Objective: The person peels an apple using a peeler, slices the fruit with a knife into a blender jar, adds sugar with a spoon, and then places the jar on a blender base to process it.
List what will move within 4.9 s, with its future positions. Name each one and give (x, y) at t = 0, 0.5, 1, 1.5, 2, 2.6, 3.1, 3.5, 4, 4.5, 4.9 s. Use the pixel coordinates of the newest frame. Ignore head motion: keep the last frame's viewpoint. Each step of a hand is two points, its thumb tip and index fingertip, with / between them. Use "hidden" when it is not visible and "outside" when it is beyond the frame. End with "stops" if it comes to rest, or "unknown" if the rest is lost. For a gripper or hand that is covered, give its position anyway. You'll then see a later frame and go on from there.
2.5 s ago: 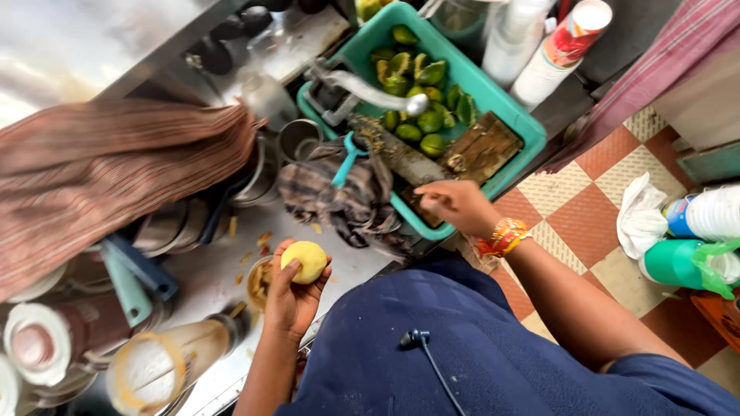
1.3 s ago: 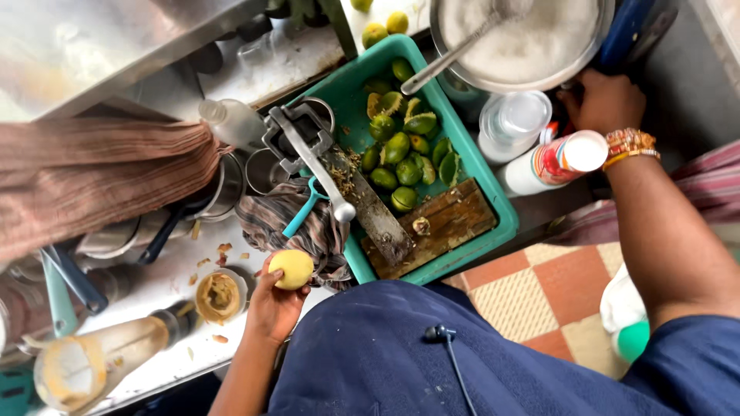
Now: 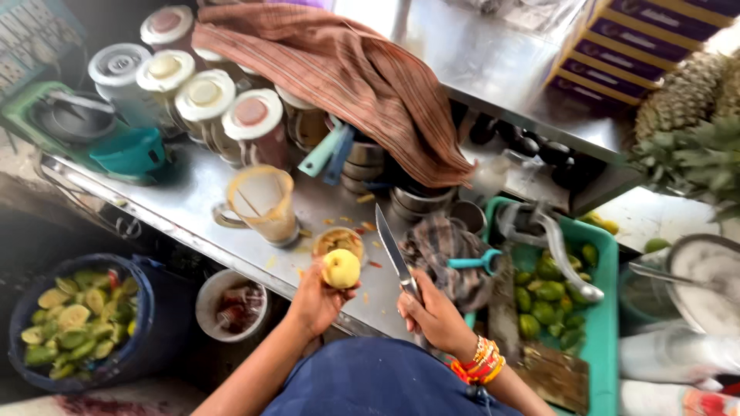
peeled apple: (340, 268) (318, 232) (325, 226) (326, 220) (323, 220) (327, 223) (326, 230) (314, 236) (286, 245) (300, 246) (316, 213)
steel knife: (395, 254) (343, 225) (338, 228) (325, 223) (322, 222) (337, 240) (339, 249) (340, 257) (375, 243) (374, 254) (325, 222)
left hand: (324, 263)/(341, 259) (305, 217)/(320, 216) (312, 209)/(327, 215) (312, 203)/(328, 210) (312, 202)/(326, 206) (318, 202)/(331, 211) (334, 234)/(334, 217) (310, 244)/(330, 215) (278, 237)/(310, 228) (284, 226)/(300, 221) (292, 192)/(316, 197)
right hand: (405, 296)/(400, 286) (343, 256)/(347, 254) (337, 258)/(341, 254) (328, 250)/(330, 242) (324, 248)/(334, 248) (331, 257)/(342, 245) (336, 262)/(344, 251) (330, 261)/(340, 258) (357, 261)/(364, 259) (365, 270)/(371, 269) (327, 251)/(327, 251)

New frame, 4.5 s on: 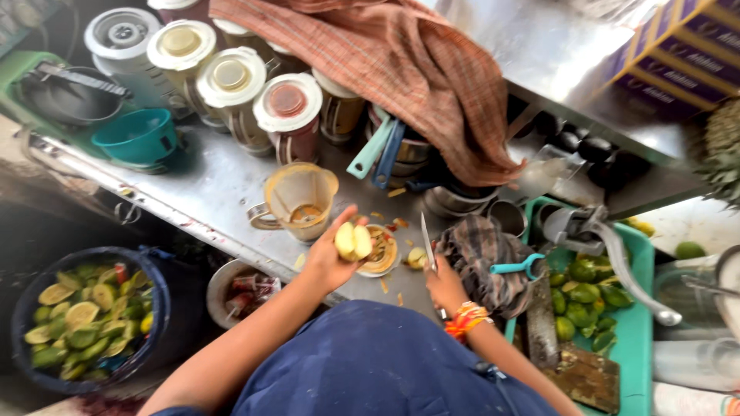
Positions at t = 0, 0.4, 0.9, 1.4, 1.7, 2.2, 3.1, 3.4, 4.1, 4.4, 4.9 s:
peeled apple: (353, 242) (379, 209) (387, 208) (390, 216) (390, 213) (378, 205) (376, 213) (351, 202) (380, 216) (370, 206) (367, 195)
steel knife: (429, 248) (405, 227) (400, 226) (394, 221) (387, 213) (379, 226) (377, 221) (397, 213) (388, 222) (418, 223) (370, 245)
left hand: (336, 221)/(350, 213) (350, 186)/(376, 191) (365, 179)/(390, 182) (370, 186)/(394, 195) (367, 187)/(393, 195) (346, 195)/(375, 188) (349, 186)/(375, 194) (318, 184)/(352, 183) (363, 198)/(389, 185) (362, 189)/(374, 187) (353, 175)/(365, 177)
right hand: (421, 265)/(424, 263) (411, 262)/(406, 259) (404, 258)/(408, 256) (389, 254)/(388, 255) (385, 251)/(390, 257) (390, 252)/(402, 250) (386, 245)/(395, 240) (397, 246)/(407, 249) (390, 257)/(387, 260) (419, 248)/(415, 256) (369, 264)/(375, 273)

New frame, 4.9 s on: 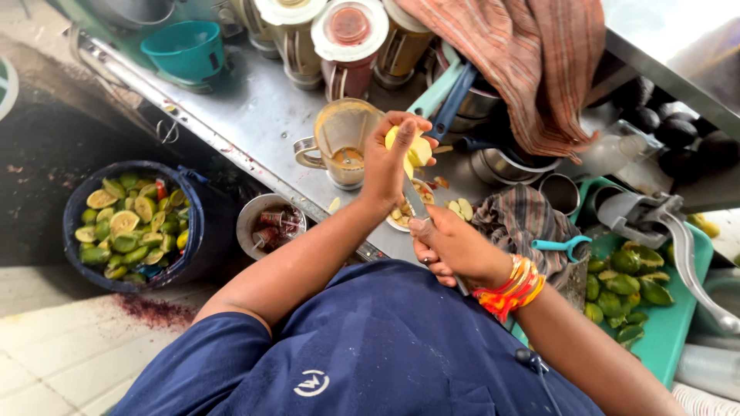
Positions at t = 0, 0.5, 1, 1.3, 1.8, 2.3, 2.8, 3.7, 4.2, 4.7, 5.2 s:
peeled apple: (412, 148) (382, 148) (354, 147) stops
peeled apple half: (459, 209) (459, 209) (466, 207) (470, 206) (441, 173) (418, 169) (432, 168) (425, 156) (423, 174) (408, 191) (435, 178)
steel knife: (416, 201) (530, 240) (520, 301) (519, 306) (462, 187) (444, 190) (446, 186) (423, 177) (426, 182) (446, 176) (432, 190)
left hand: (408, 121)/(418, 126) (392, 122)/(397, 120) (455, 207)/(464, 196) (462, 218)/(477, 190) (428, 176)/(453, 150) (398, 137)/(425, 143) (424, 133)/(447, 145) (392, 137)/(423, 131) (412, 147)/(432, 157) (399, 150)/(427, 169) (427, 154)/(447, 146)
right hand: (412, 221)/(416, 232) (533, 253)/(515, 263) (505, 323)/(502, 324) (505, 324)/(502, 330) (475, 230)/(482, 236) (448, 228)/(450, 231) (441, 222)/(451, 230) (434, 201)/(439, 187) (431, 209)/(443, 201) (448, 209)/(455, 208) (439, 226)/(446, 222)

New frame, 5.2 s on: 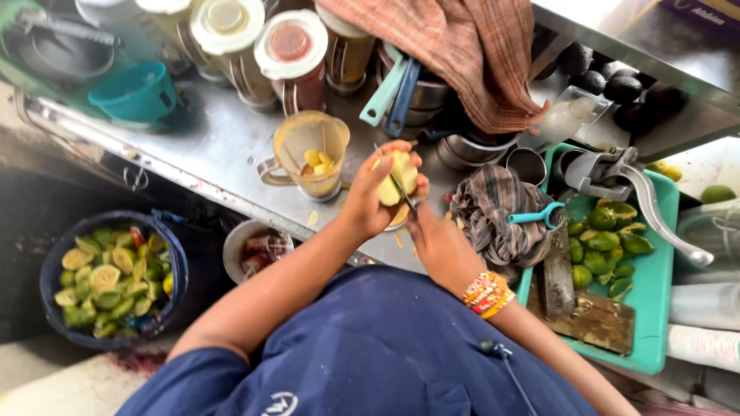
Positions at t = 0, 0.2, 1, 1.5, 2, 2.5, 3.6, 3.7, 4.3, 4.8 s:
peeled apple half: (397, 178) (394, 175) (383, 153) hidden hidden hidden hidden hidden hidden hidden
steel knife: (401, 188) (403, 189) (485, 223) (520, 238) (580, 252) stops
stained white blender lid: (398, 216) (398, 216) (398, 216) (398, 216) (398, 216) (392, 182) (310, 255) (309, 255) (314, 261) (311, 263)
apple peel scraps: hidden hidden hidden hidden (402, 170) (402, 170) (351, 222) (349, 219) (369, 229) (360, 200)
left hand: (385, 156)/(405, 145) (382, 160)/(401, 143) (369, 125)/(381, 127) (357, 117)/(350, 117) (356, 218)/(352, 214) (371, 209)/(363, 203) (291, 285)/(289, 277) (290, 285)/(286, 279) (297, 282)/(295, 276) (297, 281)/(296, 277)
right hand: (409, 223)/(417, 218) (414, 221)/(420, 220) (403, 222)/(401, 233) (509, 261)/(518, 250) (484, 247)/(491, 235) (404, 224)/(432, 201) (341, 210)/(347, 172) (341, 221)/(347, 184) (394, 206)/(412, 169) (356, 209)/(365, 166)

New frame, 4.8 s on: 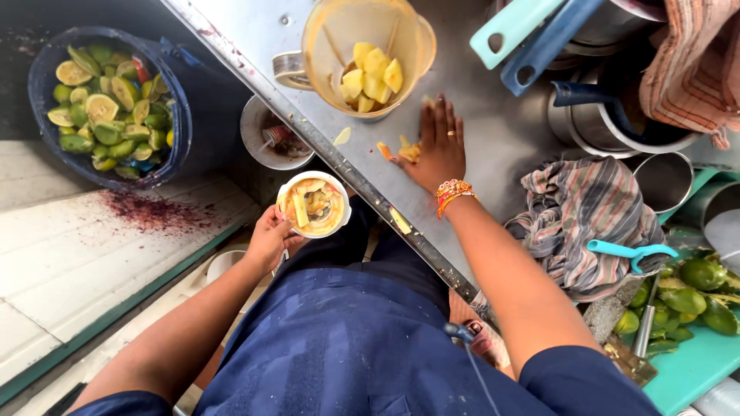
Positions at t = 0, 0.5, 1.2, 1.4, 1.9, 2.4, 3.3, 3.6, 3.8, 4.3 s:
open yellowish blender jar: (365, 55) (365, 55) (365, 55) (365, 55) (365, 55) (365, 55) (379, 111) (502, 258) (531, 273) (517, 264)
stained white blender lid: (313, 205) (315, 183) outside (10, 65) outside (291, 30) (687, 325) stops
left hand: (292, 217)/(291, 211) (292, 194)/(294, 191) outside (28, 72)/(23, 65) outside (195, 88)/(193, 51) (333, 146)/(327, 137) (454, 275)/(449, 261) (479, 285)/(477, 268) (461, 274)/(460, 263)
right hand: (391, 161)/(427, 107) (306, 177)/(319, 118) (369, 189)/(369, 170) (391, 200)/(390, 187) (410, 205)/(406, 194) (464, 267)/(440, 213) outside outside outside outside

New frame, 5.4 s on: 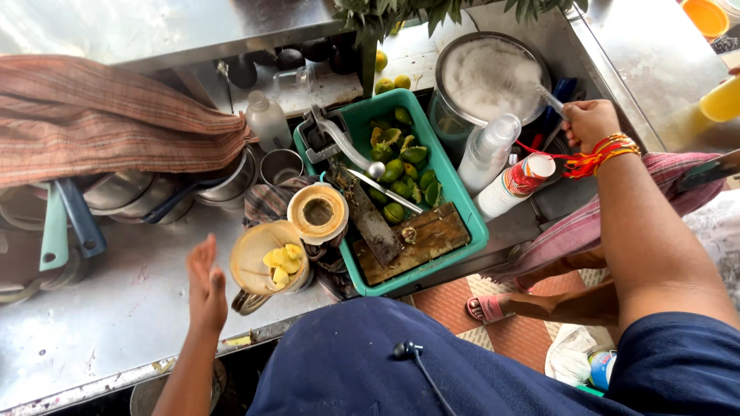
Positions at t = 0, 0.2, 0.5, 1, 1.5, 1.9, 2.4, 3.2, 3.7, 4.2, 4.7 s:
long metal spoon: (547, 96) (544, 83) (552, 73) (471, 94) (311, 234) (313, 235) (496, 39) hidden hidden hidden hidden
teal plastic bowl: outside outside outside outside outside outside outside outside outside (137, 335) (189, 312)
left hand: (219, 275)/(207, 246) (238, 249)/(226, 215) (244, 241)/(241, 213) (249, 237)/(250, 202) (222, 259)/(233, 221) (227, 258)/(238, 220) (171, 276)/(176, 262) outside outside (113, 405)/(78, 406) (165, 370)/(139, 367)
right hand: (564, 107)/(559, 112) (564, 100)/(560, 103) (571, 89)/(566, 93) (510, 122)/(502, 127) (348, 255)/(344, 243) (355, 258)/(350, 244) (496, 88)/(508, 59) (322, 222)/(307, 212) (98, 350)/(95, 340) (122, 386)/(131, 349) (181, 378)/(196, 351)

